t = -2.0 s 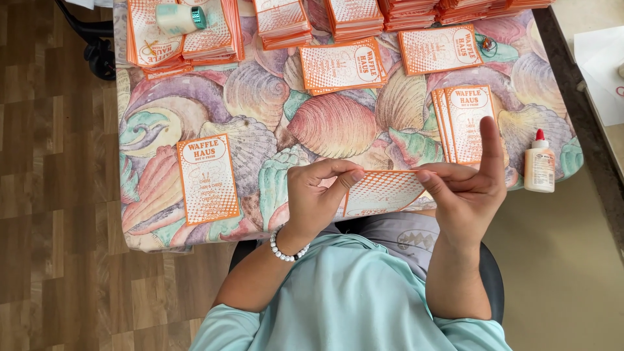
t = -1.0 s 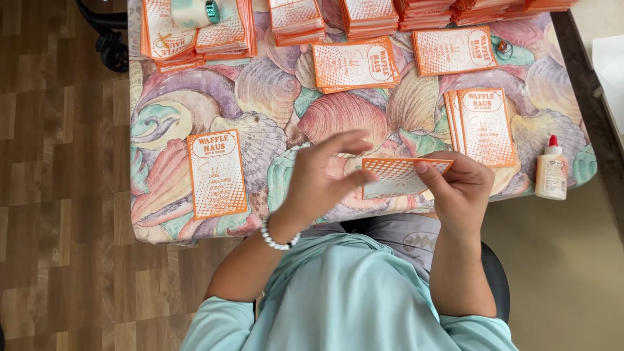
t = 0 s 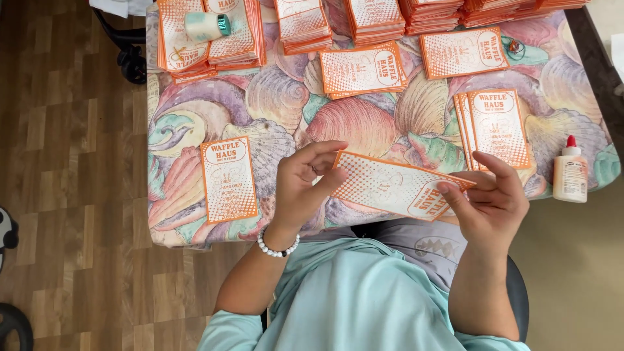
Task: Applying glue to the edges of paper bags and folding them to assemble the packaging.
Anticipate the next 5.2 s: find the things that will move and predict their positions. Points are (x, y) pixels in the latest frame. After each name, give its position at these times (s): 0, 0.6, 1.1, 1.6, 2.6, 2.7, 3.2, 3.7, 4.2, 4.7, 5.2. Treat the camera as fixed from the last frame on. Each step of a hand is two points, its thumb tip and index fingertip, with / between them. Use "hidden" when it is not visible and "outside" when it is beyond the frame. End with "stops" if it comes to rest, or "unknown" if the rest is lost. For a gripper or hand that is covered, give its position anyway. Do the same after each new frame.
orange and white paper bag: (398, 188) (405, 198) (409, 203) (412, 192) (396, 187) (395, 190) (399, 189) (366, 182) (393, 183) (403, 142) (555, 105)
left hand: (348, 171)/(346, 146) (356, 167)/(361, 167) (357, 169)/(360, 169) (371, 181)/(367, 172) (350, 168)/(348, 170) (349, 169)/(348, 168) (352, 170)/(351, 168) (359, 171)/(357, 168) (353, 166)/(353, 167) (345, 143)/(347, 147) (283, 159)/(268, 151)
right hand: (442, 185)/(477, 157) (458, 183)/(501, 155) (463, 181)/(510, 148) (460, 177)/(504, 142) (445, 177)/(486, 138) (449, 171)/(490, 137) (454, 171)/(490, 142) (365, 171)/(372, 172) (478, 156)/(480, 167) (405, 179)/(415, 161) (575, 142)/(569, 138)

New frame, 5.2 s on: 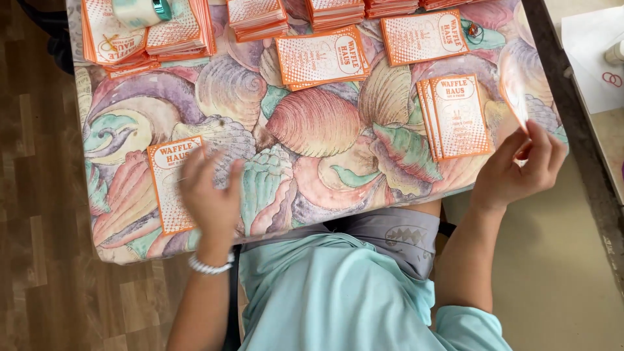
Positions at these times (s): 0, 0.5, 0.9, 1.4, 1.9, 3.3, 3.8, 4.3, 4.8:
orange and white paper bag: (513, 90) (470, 116) stops
orange and white paper bag: (175, 183) (173, 182) (320, 157) (346, 155) (338, 141) (354, 139) (350, 140) (361, 140) (354, 141)
white glue bottle with red cap: (523, 162) (523, 162) (525, 155) (558, 165) (539, 161) (389, 159) (391, 158) (402, 155) (364, 177)
left hand: (240, 159)/(224, 151) (178, 178)/(147, 168) (324, 157)/(289, 123) (334, 200)/(334, 188) (342, 176)/(342, 178) (332, 215)/(335, 172) (335, 214)/(340, 173) (332, 226)/(338, 173) (327, 230)/(331, 186)
right hand: (531, 128)/(526, 125) (481, 138)/(499, 135) (507, 161)/(533, 149) (565, 167)/(559, 165) (550, 167)/(532, 160) (430, 143)/(408, 131) (433, 141)/(413, 130) (444, 142)/(420, 133) (358, 177)/(376, 160)

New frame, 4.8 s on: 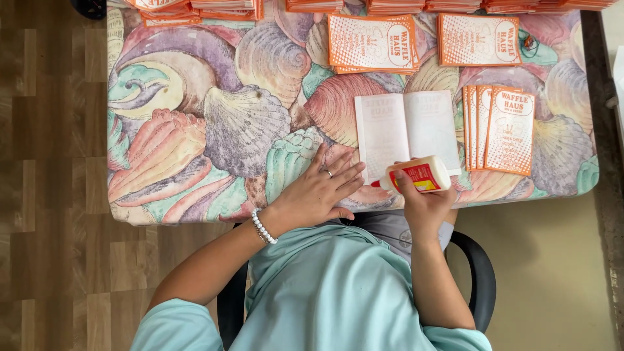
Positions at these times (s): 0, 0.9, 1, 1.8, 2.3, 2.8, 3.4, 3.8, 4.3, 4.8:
orange and white paper bag: (407, 137) (406, 135) (406, 135) (407, 135) (406, 134) (405, 136) (399, 131) (390, 121) (374, 139) (376, 132)
white glue bottle with red cap: (416, 176) (409, 175) (414, 174) (469, 170) (499, 166) (522, 174) (394, 163) (381, 137) (360, 91) (366, 61)
left hand: (356, 224)/(364, 179) (355, 221)/(365, 183) (354, 221)/(364, 183) (353, 221)/(362, 184) (350, 219)/(361, 183) (349, 218)/(358, 182) (352, 219)/(357, 184) (348, 219)/(355, 182) (349, 220)/(347, 178) (348, 217)/(345, 179)
right hand: (394, 175)/(415, 160) (391, 171)/(411, 159) (398, 172)/(416, 161) (461, 160)/(467, 173) (494, 154)/(495, 167) (520, 160)/(524, 169) (384, 163)/(403, 152) (385, 139)/(402, 128) (379, 86)/(392, 98) (382, 54)/(399, 64)

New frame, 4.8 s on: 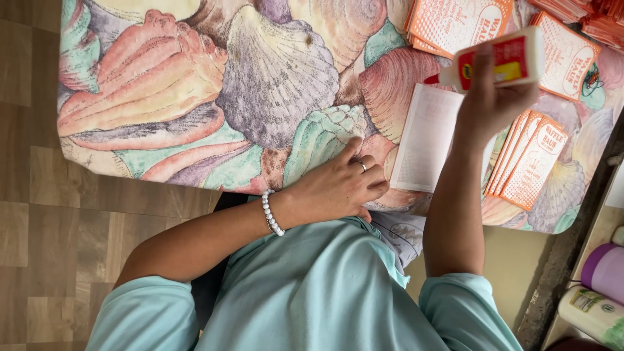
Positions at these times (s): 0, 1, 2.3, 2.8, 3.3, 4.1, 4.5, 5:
orange and white paper bag: (435, 138) (446, 138) (429, 208) (469, 241) (467, 239) (465, 242) (475, 242) (467, 236)
white glue bottle with red cap: (493, 63) (557, 213) (602, 239) stops
left hand: (368, 220)/(379, 180) (431, 101)/(489, 43) (395, 195)/(436, 136) (478, 207)/(480, 196) (478, 214)/(482, 204) (488, 229)/(506, 203) (489, 229)/(514, 207) (466, 204)/(475, 179)
right hand: (483, 46)/(494, 66) (576, 217)/(562, 226) (466, 218)/(551, 178) (501, 233)/(608, 218) (500, 229)/(596, 210) (489, 229)/(570, 205) (478, 229)/(490, 229) (521, 223)/(516, 223)

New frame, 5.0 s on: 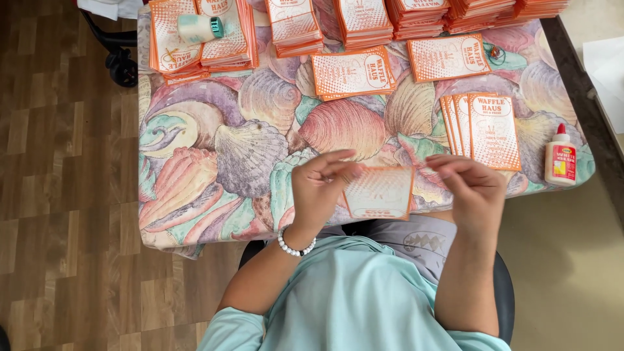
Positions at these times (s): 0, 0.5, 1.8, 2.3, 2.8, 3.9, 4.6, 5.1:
orange and white paper bag: (378, 192) (374, 167) (396, 192) (365, 185) (372, 178) (351, 190) (469, 129) (481, 121)
left hand: (362, 170)/(356, 152) (317, 156)/(318, 133) (353, 175)/(352, 173) (361, 167)/(361, 167) (326, 163)/(326, 165) (319, 173)/(317, 173) (389, 146)/(384, 143) (459, 115)/(434, 117)
right hand: (438, 172)/(438, 174) (418, 173)/(438, 145) (433, 175)/(473, 140) (362, 167)/(370, 165) (414, 175)/(450, 130) (390, 168)/(390, 172) (497, 146)/(560, 124) (491, 122)/(534, 111)

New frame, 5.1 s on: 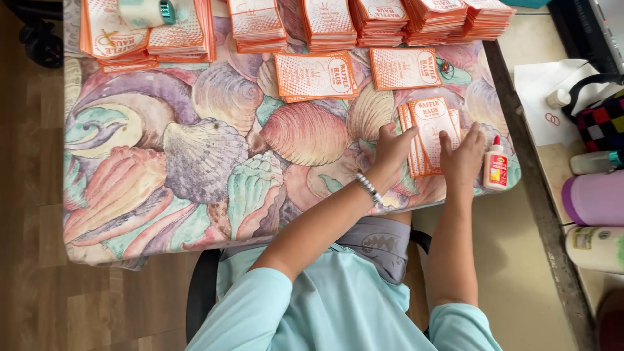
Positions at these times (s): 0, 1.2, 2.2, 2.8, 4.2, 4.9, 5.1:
small batch of orange and white paper bags: (415, 144) (430, 158) (460, 120) (420, 131) (406, 65) stops
left hand: (417, 124)/(393, 124) (414, 138)/(405, 118) (422, 122)/(427, 78) (401, 137)/(403, 116) (284, 100)/(259, 78) (292, 81)/(292, 62) (292, 86)/(299, 71)
right hand: (443, 131)/(478, 123) (423, 144)/(440, 139) (442, 128)/(460, 112) (405, 143)/(417, 121) (411, 83)/(424, 86) (336, 94)/(357, 71) (342, 89)/(358, 72)

